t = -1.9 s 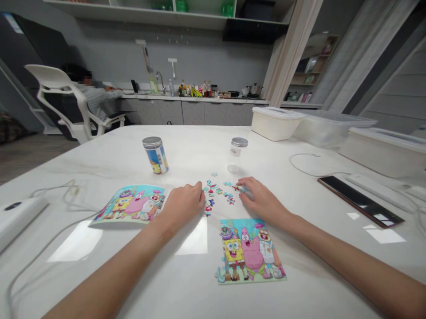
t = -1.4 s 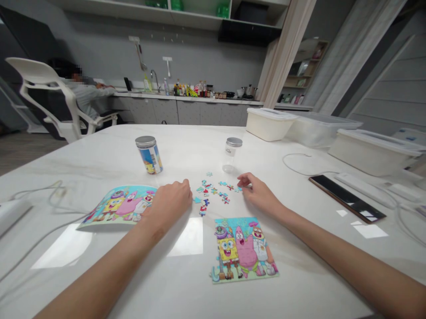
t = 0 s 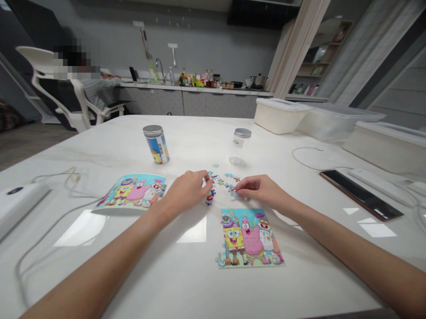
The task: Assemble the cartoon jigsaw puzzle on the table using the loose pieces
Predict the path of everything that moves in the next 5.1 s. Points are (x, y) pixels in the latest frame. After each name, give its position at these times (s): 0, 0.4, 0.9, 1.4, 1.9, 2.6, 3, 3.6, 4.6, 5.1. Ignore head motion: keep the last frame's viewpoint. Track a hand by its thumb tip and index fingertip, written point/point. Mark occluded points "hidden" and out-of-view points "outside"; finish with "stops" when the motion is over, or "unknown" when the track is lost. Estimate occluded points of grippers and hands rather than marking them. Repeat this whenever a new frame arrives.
light blue patterned puzzle piece: (234, 191) (233, 193) (232, 194) (217, 217) (217, 217) (225, 212) (225, 216) (219, 218) (217, 224) (219, 223)
left hand: (210, 182)/(208, 186) (230, 198)/(229, 202) (229, 194)/(227, 198) (213, 211)/(211, 215) (209, 216)/(208, 218) (223, 217)/(220, 218) (225, 215)/(223, 218) (214, 217)/(211, 218) (217, 224)/(213, 223) (218, 222)/(213, 222)
right hand: (237, 194)/(235, 192) (234, 194)/(234, 191) (234, 195)/(233, 192) (233, 203)/(234, 198) (233, 208)/(234, 207) (229, 208)/(227, 210) (228, 212)/(225, 210) (230, 206)/(228, 206) (230, 208)/(227, 208) (230, 209)/(226, 209)

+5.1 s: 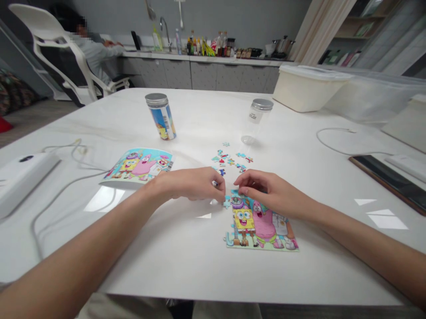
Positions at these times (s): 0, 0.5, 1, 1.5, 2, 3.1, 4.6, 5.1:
light blue patterned puzzle piece: (227, 203) (226, 204) (226, 206) (220, 203) (221, 202) (225, 195) stops
left hand: (226, 202)/(221, 201) (226, 203)/(221, 203) (225, 205)/(220, 204) (217, 203)/(215, 202) (218, 199)/(216, 199) (223, 189)/(222, 191) stops
right hand: (240, 190)/(236, 190) (239, 191)/(235, 192) (237, 190)/(234, 193) (239, 192)/(234, 192) (240, 192)/(234, 191) (240, 192)/(235, 192) (243, 184)/(239, 187) (245, 182)/(239, 184)

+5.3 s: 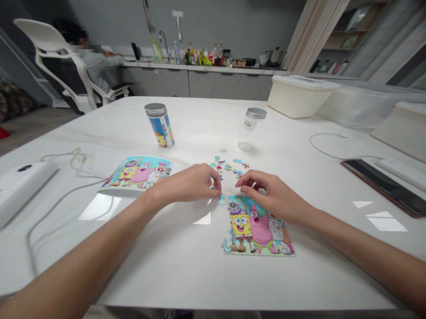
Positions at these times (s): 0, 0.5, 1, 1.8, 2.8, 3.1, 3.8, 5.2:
left hand: (219, 194)/(218, 195) (218, 195)/(218, 198) (197, 169)/(196, 173) (203, 172)/(204, 175) (211, 155)/(219, 148) (213, 154)/(212, 154) (225, 198)/(208, 186) (220, 199)/(207, 182)
right hand: (242, 187)/(237, 190) (245, 179)/(241, 181) (253, 173)/(247, 166) (251, 176)/(244, 170) stops

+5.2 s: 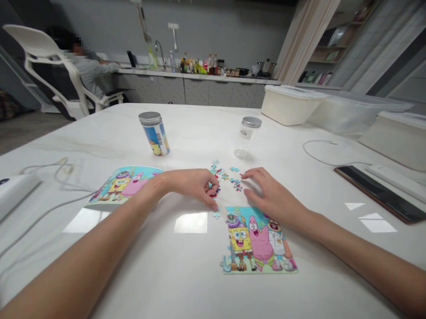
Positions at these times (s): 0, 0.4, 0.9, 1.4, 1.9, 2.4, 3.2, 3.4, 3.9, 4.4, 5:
turquoise edge puzzle piece: (209, 185) (209, 185) (209, 185) (209, 185) (209, 186) (237, 184) (231, 203) (223, 202) (225, 207) stops
left hand: (219, 211)/(204, 193) (218, 211)/(204, 194) (220, 210)/(205, 194) (203, 171)/(200, 169) (205, 189)/(207, 185) (238, 190)/(229, 188) (219, 213)/(212, 207) (218, 214)/(215, 207) (219, 214)/(216, 209) (218, 212)/(218, 210) (213, 209)/(213, 210)
right hand: (248, 189)/(242, 180) (248, 189)/(242, 180) (248, 189)/(242, 180) (251, 184)/(244, 179) (249, 186)/(244, 180) (242, 189)/(238, 185) (234, 202)/(230, 205) (227, 203)/(222, 205) (227, 208)/(225, 209) stops

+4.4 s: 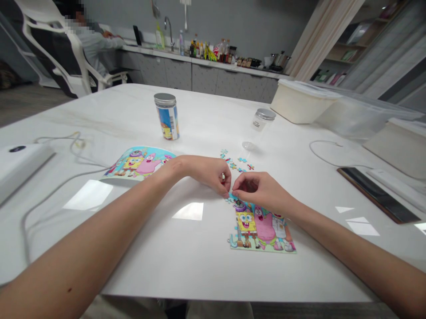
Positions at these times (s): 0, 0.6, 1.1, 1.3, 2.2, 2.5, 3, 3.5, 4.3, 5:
left hand: (226, 196)/(225, 195) (221, 193)/(221, 195) (219, 193)/(220, 194) (219, 193)/(220, 194) (218, 193)/(217, 194) (218, 193)/(218, 194) (225, 196)/(223, 195) (228, 196)/(222, 195) (227, 202)/(225, 193) (229, 195)/(226, 194)
right hand: (233, 194)/(233, 194) (234, 194)/(231, 195) (237, 189)/(230, 191) (235, 196)/(228, 195) (236, 194)/(233, 196) (236, 194)/(233, 195) (240, 200)/(238, 195) stops

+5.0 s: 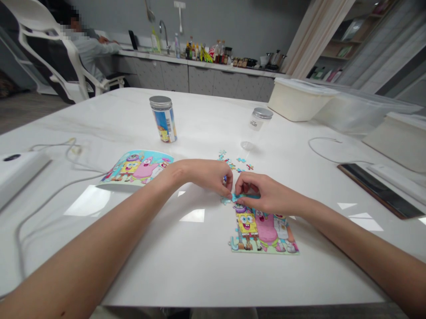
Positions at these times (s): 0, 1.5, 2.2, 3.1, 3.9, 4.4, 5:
red and blue puzzle piece: (250, 167) (250, 167) (250, 167) hidden (248, 164) (250, 163) (258, 160)
left hand: (229, 197)/(225, 196) (231, 198)/(223, 195) (226, 196)/(219, 193) (224, 171)/(210, 175) (214, 169)/(211, 155) (224, 165)/(214, 157) (224, 165)/(214, 158)
right hand: (238, 201)/(239, 197) (239, 200)/(238, 197) (246, 192)/(237, 195) (245, 174)/(240, 170) (252, 166)/(243, 163) (248, 171)/(245, 161) (259, 167)/(253, 159)

